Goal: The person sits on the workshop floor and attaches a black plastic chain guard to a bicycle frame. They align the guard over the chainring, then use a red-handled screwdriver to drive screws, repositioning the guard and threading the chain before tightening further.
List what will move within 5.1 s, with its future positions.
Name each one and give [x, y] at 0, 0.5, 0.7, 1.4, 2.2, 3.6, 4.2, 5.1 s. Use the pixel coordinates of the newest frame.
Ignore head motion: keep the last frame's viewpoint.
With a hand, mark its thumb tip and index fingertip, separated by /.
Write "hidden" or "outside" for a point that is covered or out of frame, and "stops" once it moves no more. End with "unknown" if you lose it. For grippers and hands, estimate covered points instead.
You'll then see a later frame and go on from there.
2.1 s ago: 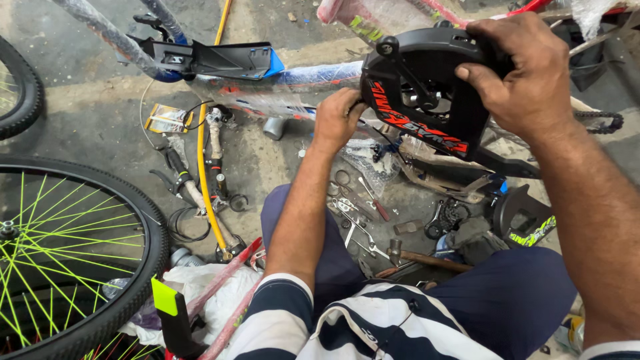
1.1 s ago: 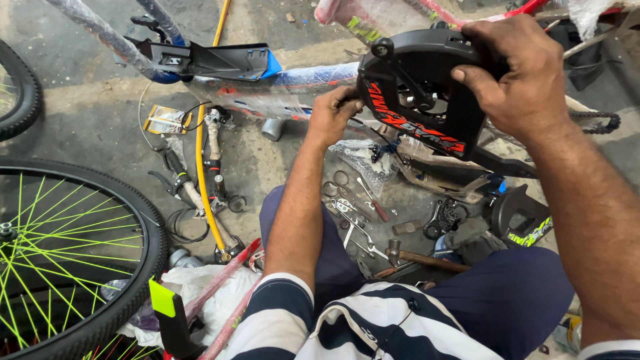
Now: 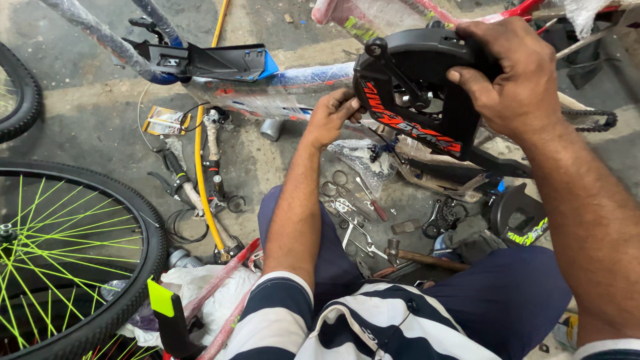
left hand: [359, 101]/[365, 97] [360, 98]/[365, 93] [359, 96]/[364, 94] [359, 101]/[360, 97] [358, 102]/[355, 89] [356, 102]/[360, 97] [357, 106]/[356, 97] [357, 104]/[356, 93]

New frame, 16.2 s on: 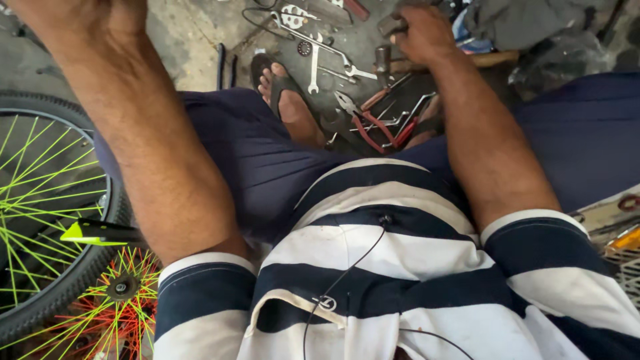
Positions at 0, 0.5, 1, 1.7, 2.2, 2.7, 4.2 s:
red-handled screwdriver: [412, 124] [412, 124] [412, 124] [412, 124] [412, 124] [412, 124] outside

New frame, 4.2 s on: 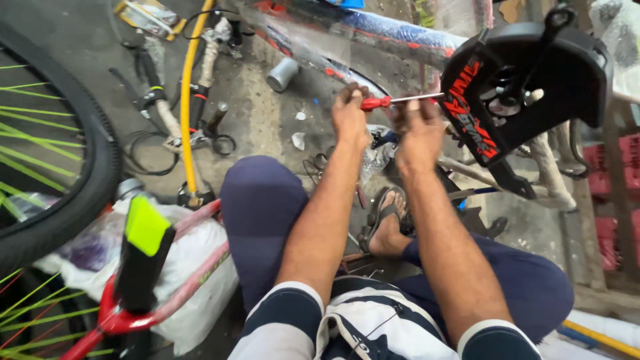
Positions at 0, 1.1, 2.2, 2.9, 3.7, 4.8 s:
red-handled screwdriver: [394, 101] [405, 93] stops
left hand: [358, 83]/[356, 76] [364, 72]/[357, 67] stops
right hand: [416, 93]/[415, 87] [422, 81]/[422, 75] stops

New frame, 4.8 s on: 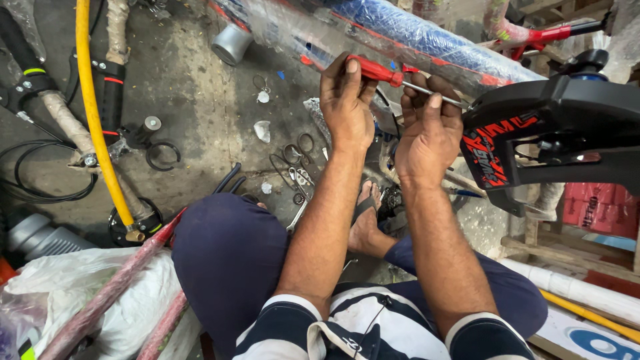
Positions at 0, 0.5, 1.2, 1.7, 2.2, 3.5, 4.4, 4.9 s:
left hand: [351, 68]/[347, 58] [354, 65]/[349, 59] [354, 65]/[348, 65] [353, 64]/[348, 75] [355, 64]/[354, 66] [360, 66]/[359, 52] stops
right hand: [437, 97]/[436, 81] [440, 96]/[437, 83] [442, 95]/[437, 86] [443, 95]/[435, 91] [444, 97]/[438, 91] [446, 98]/[447, 86] stops

